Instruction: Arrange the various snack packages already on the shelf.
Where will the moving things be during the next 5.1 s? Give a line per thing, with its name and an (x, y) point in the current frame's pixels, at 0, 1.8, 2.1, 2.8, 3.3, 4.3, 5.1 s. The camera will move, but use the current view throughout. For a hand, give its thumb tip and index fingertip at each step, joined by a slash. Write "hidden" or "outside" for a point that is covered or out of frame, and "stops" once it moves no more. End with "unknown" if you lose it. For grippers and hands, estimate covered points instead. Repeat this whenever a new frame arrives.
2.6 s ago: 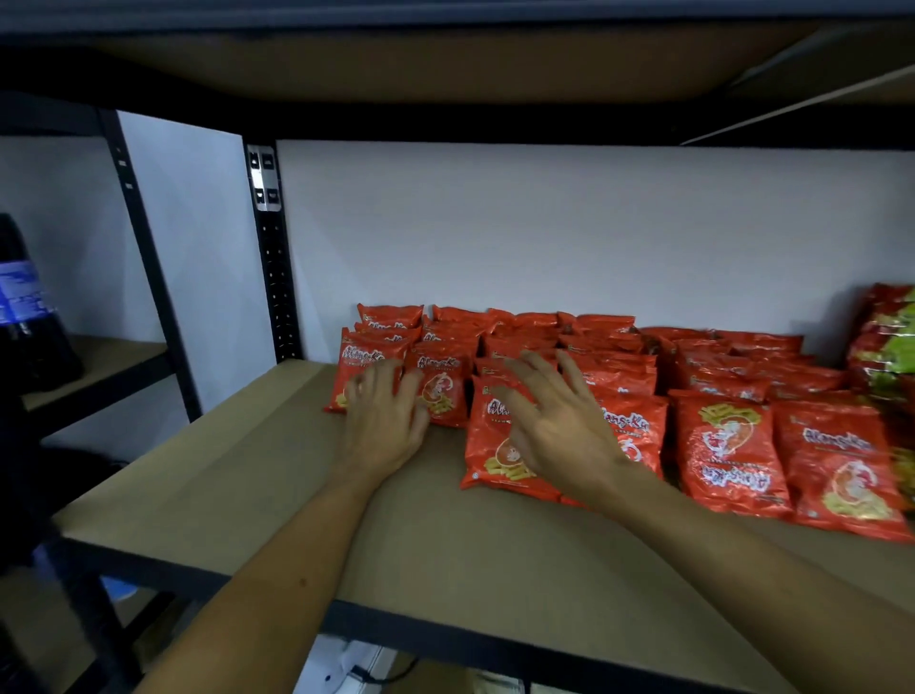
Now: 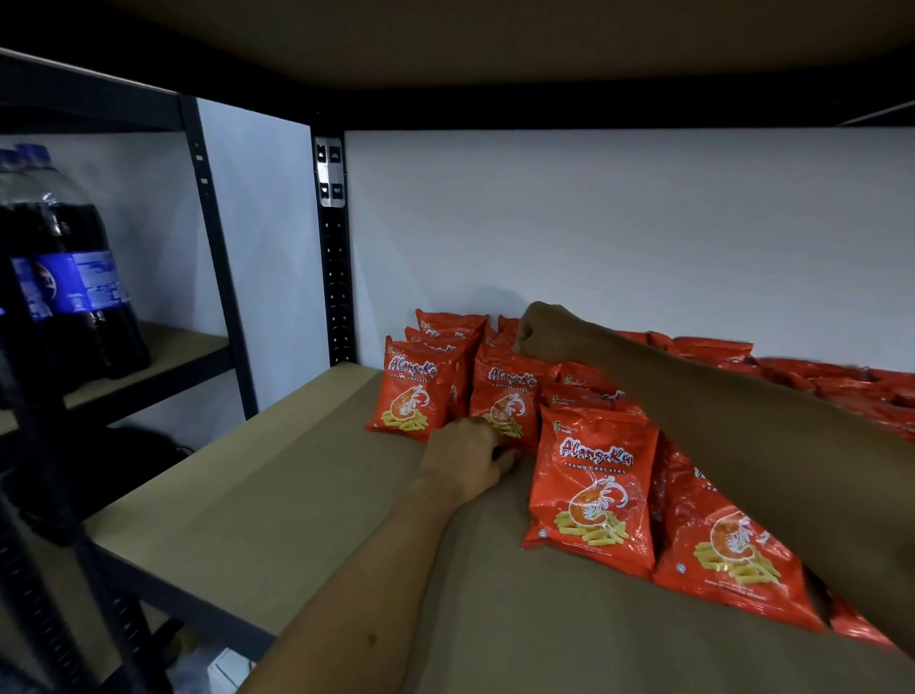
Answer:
red Along-Ko snack packet: (595, 486) (595, 486) (595, 486) (580, 487) (603, 512) (591, 499) (577, 472)
left hand: (518, 448)/(501, 441) (444, 398)/(412, 350) (442, 406)/(399, 361) (533, 427)/(539, 454) (536, 431)/(544, 433) (589, 460)/(535, 420) (638, 448)/(618, 393)

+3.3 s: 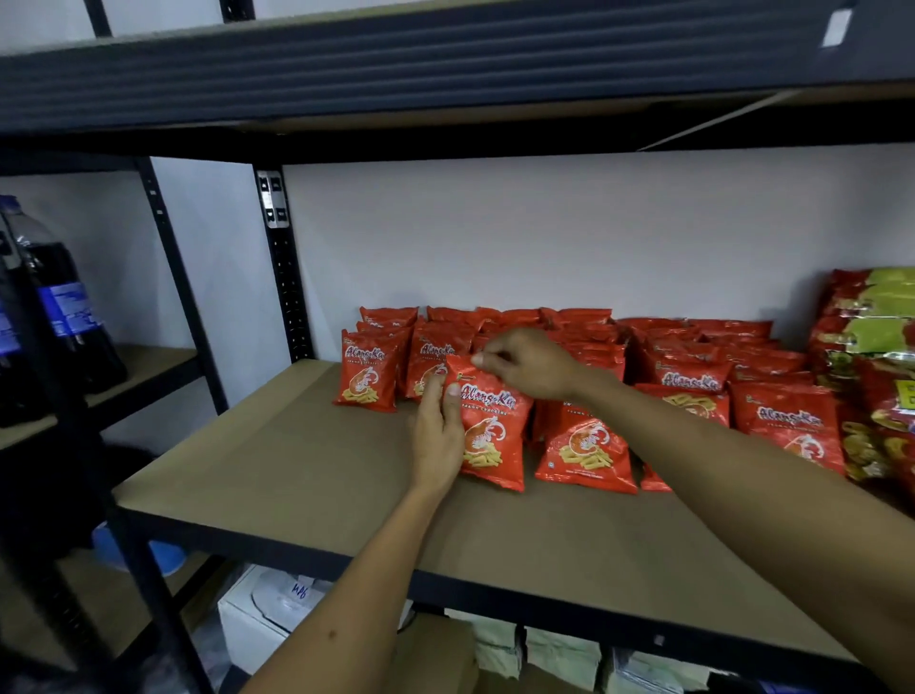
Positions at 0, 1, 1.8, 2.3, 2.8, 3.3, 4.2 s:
red Along-Ko snack packet: (685, 422) (685, 422) (685, 422) (685, 422) (722, 457) (735, 441) (708, 415)
left hand: (454, 385)/(462, 387) (498, 404)/(460, 381) (534, 393)/(521, 355) (544, 408)/(525, 377) (624, 468)/(608, 425) (668, 490)/(648, 453) (632, 437)/(618, 415)
right hand: (473, 360)/(499, 379) (667, 442)/(679, 408) (568, 443)/(566, 397) (706, 461)/(750, 460) (759, 475)/(792, 470) (781, 390)/(775, 377) (688, 442)/(707, 386)

